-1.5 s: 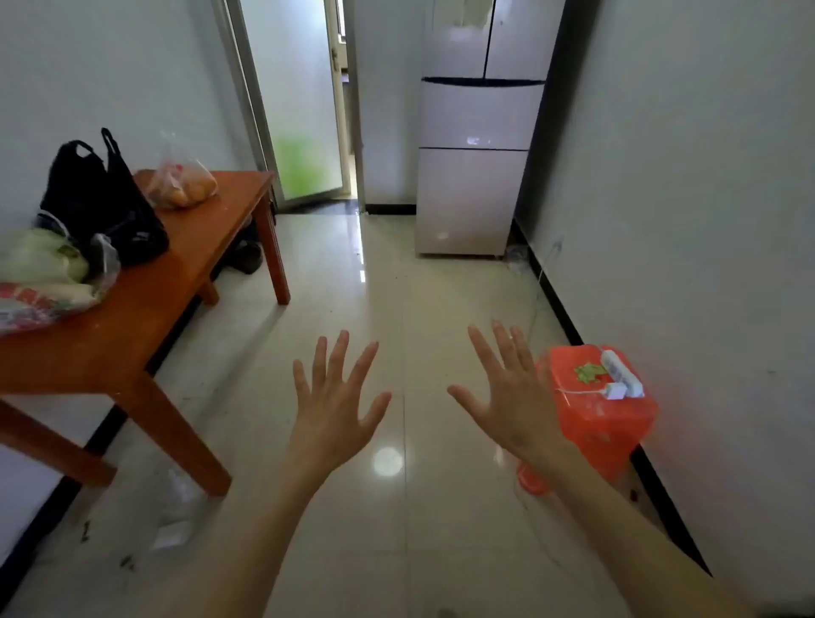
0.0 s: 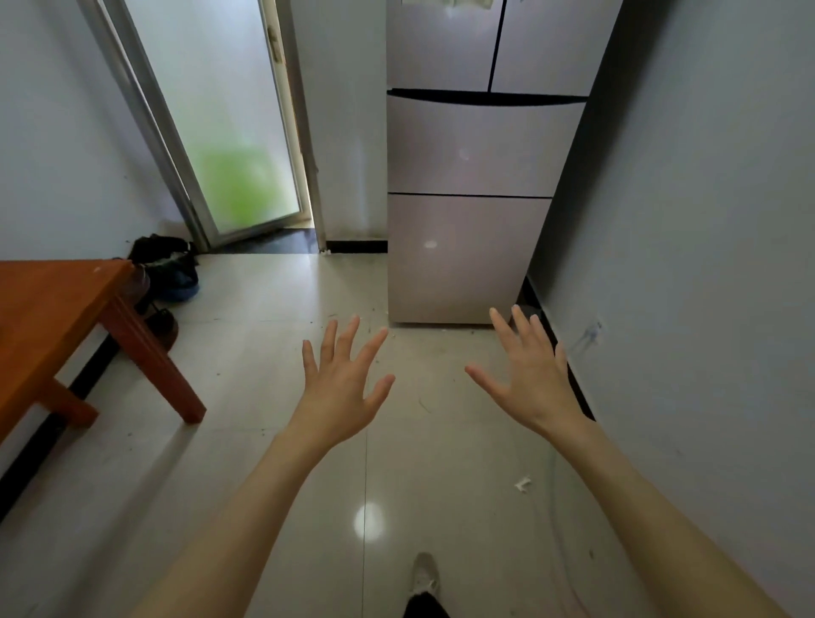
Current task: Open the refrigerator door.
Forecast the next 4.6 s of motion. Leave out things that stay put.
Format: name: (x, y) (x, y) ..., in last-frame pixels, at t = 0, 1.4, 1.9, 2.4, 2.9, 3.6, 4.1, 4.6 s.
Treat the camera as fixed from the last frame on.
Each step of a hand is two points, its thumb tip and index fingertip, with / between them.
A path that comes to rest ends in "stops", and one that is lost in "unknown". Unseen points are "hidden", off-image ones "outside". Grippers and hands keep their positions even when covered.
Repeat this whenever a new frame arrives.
left-hinged upper refrigerator door: (443, 45) (443, 45) (443, 45) (443, 12) (443, 6) (449, 7) stops
left hand: (390, 371)/(382, 322) (446, 139)/(443, 133) (473, 86)/(468, 101) (469, 78)/(469, 94) (469, 81)/(471, 94) (468, 84)/(471, 93) (465, 86)/(470, 95) (452, 90)/(454, 100)
right hand: (468, 362)/(495, 306) (472, 129)/(486, 107) (501, 89)/(509, 58) (503, 94)/(510, 60) (502, 95)/(509, 59) (502, 96)/(508, 60) (500, 74)/(502, 66) (483, 68)/(493, 61)

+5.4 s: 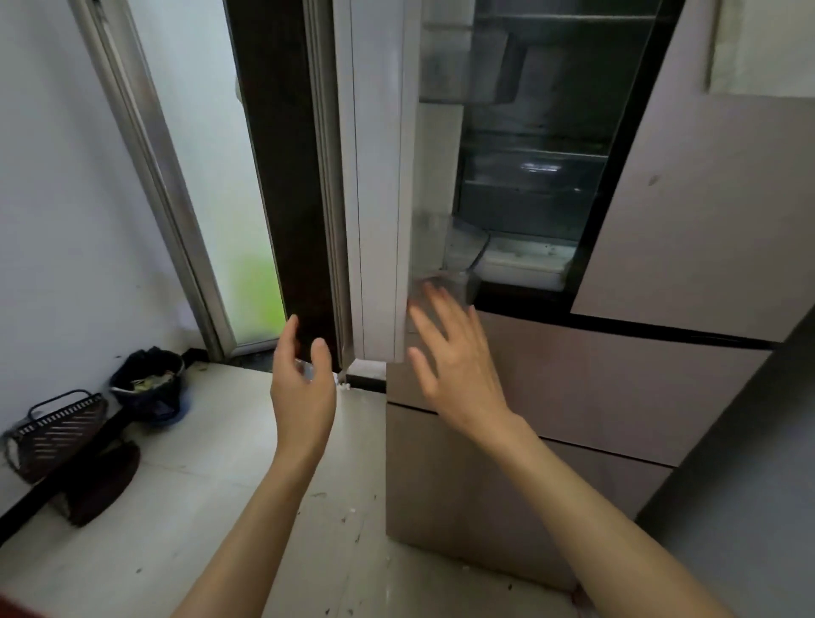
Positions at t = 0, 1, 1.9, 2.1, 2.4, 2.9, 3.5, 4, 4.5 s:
left-hinged upper refrigerator door: (369, 166) (321, 113) (447, 66) stops
right-hinged upper refrigerator door: (713, 178) (713, 178) (713, 178) (713, 178) outside outside outside outside outside
left hand: (319, 336)/(293, 309) (293, 316)/(249, 266) (566, 245)/(558, 200) (621, 209)/(605, 172) (626, 133)/(615, 120) (642, 146)/(638, 123) outside outside outside
right hand: (413, 347)/(410, 301) (376, 304)/(365, 249) (623, 256)/(635, 200) (644, 219)/(661, 161) (645, 216)/(671, 159) (662, 219)/(711, 165) outside outside outside

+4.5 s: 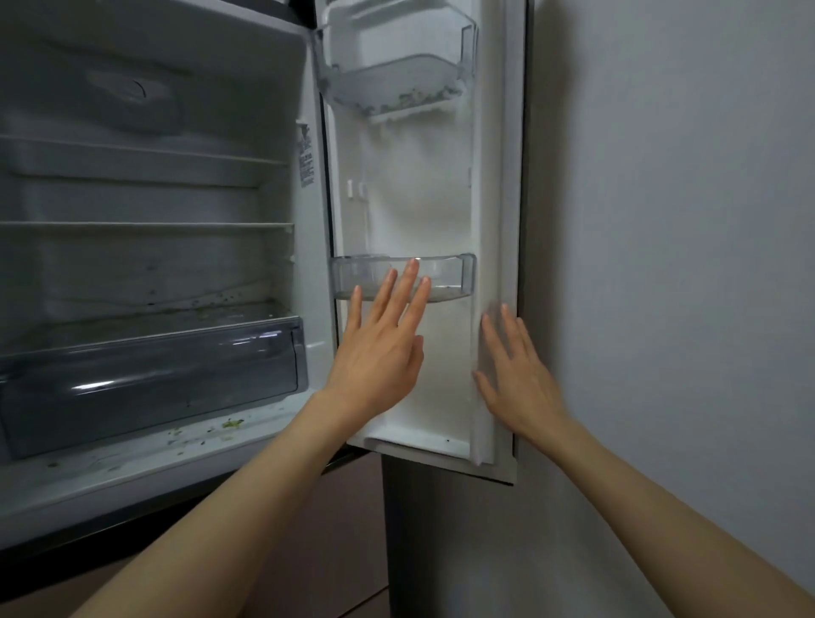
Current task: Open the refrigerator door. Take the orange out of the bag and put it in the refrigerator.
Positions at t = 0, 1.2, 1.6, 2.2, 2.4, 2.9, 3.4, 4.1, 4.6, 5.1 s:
left hand: (417, 330)/(422, 268) (282, 466)/(275, 397) outside unknown
right hand: (473, 365)/(489, 307) (338, 481)/(346, 404) outside unknown

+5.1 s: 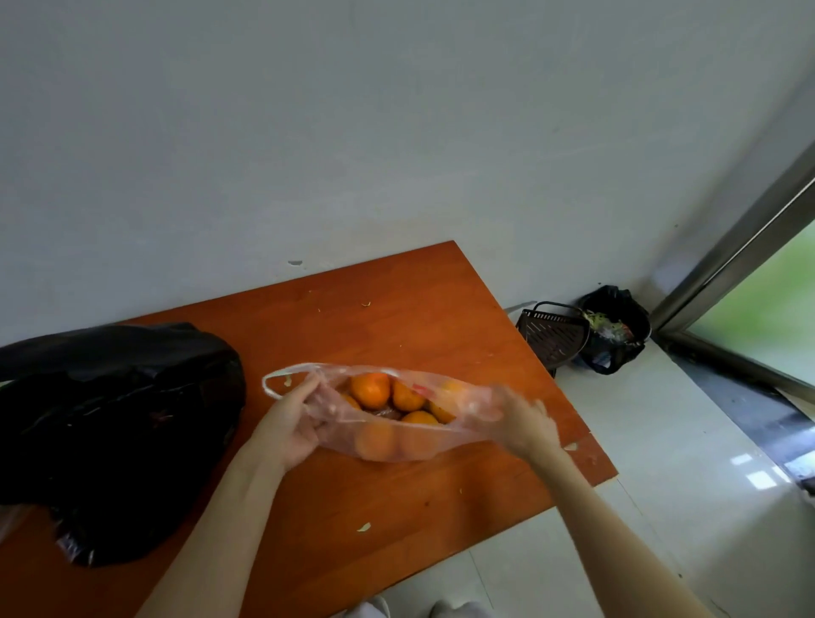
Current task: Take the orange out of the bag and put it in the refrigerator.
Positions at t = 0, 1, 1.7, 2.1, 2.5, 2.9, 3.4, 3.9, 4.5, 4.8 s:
translucent plastic bag with red print: (397, 413) (390, 452) (394, 463) (396, 458) (401, 463) (399, 465) (396, 476) stops
orange: (376, 440) (380, 481) (380, 477) (378, 490) (377, 483) (379, 505) (383, 510) (379, 517) outside outside
orange: (419, 433) (423, 472) (427, 479) (424, 485) (424, 479) (422, 478) (422, 486) (446, 510) outside outside
orange: (407, 394) (414, 424) (418, 432) (415, 437) (416, 437) (415, 438) (415, 438) (415, 438) (415, 438) hidden
orange: (450, 400) (456, 438) (454, 440) (454, 444) (455, 444) (452, 448) (452, 448) (452, 448) (452, 448) hidden
left hand: (326, 375)/(333, 383) (286, 424)/(281, 427) (314, 452)/(335, 465) (295, 420)/(313, 421) (349, 468)/(348, 452) (355, 436)/(356, 420) (392, 525)/(389, 471) (399, 537)/(373, 480) outside outside
right hand: (462, 413)/(497, 393) (469, 426)/(454, 420) (482, 420)/(472, 424) (484, 402)/(461, 422) (465, 413)/(469, 427) (442, 411)/(442, 404) (410, 504)/(414, 450) (422, 529)/(453, 469) outside outside

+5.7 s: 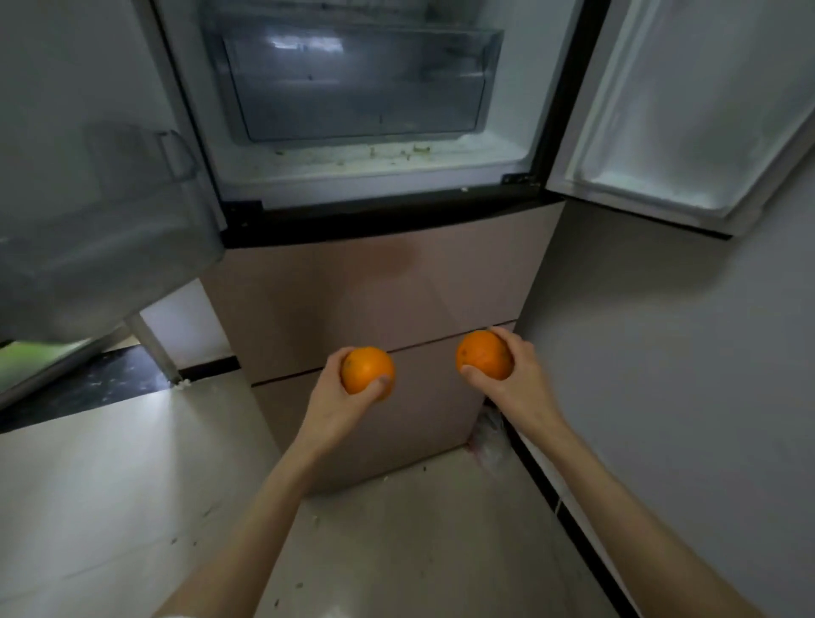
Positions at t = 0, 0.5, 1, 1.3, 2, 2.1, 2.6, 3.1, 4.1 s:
clear plastic crisper drawer: (359, 83) (359, 83) (359, 83) (369, 92) (385, 96) (387, 94) (400, 92) stops
orange: (367, 372) (368, 129) (323, 24) (315, 21) (330, 26) (338, 25) outside (366, 52) (417, 108)
orange: (484, 357) (459, 136) (443, 29) (444, 27) (475, 33) (476, 33) outside (423, 56) (461, 109)
left hand: (386, 376)/(358, 343) (360, 118)/(353, 131) (296, 8)/(314, 39) outside/(308, 35) outside/(307, 26) (303, 3)/(315, 20) outside (372, 15)/(360, 36) (319, 353)/(278, 317)
right hand: (461, 365)/(488, 322) (456, 128)/(451, 127) (450, 9)/(437, 27) (453, 4)/(438, 25) outside/(467, 22) (498, 6)/(472, 22) outside (401, 14)/(414, 46) (351, 308)/(335, 259)

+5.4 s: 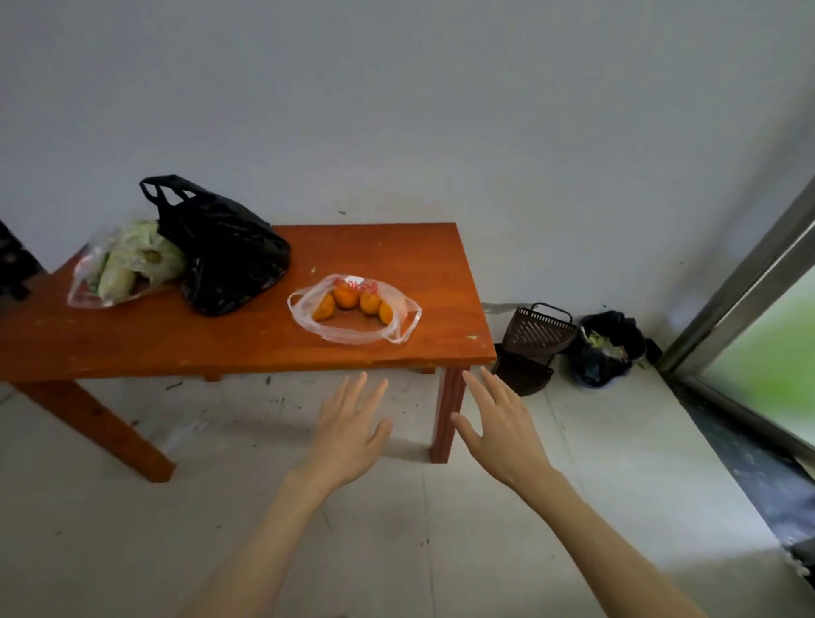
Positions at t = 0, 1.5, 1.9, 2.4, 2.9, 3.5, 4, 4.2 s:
orange: (369, 301) (369, 269) (363, 266) (364, 310) (407, 516) outside hidden hidden
orange: (387, 311) (384, 289) (378, 266) (388, 347) outside hidden hidden hidden
left hand: (390, 412)/(382, 372) (366, 297)/(386, 280) (373, 300)/(382, 275) (371, 350)/(394, 321) (410, 563)/(466, 529) outside unknown
right hand: (450, 408)/(466, 363) (380, 315)/(389, 290) (370, 288)/(391, 267) (385, 370)/(428, 364) (417, 610)/outside unknown

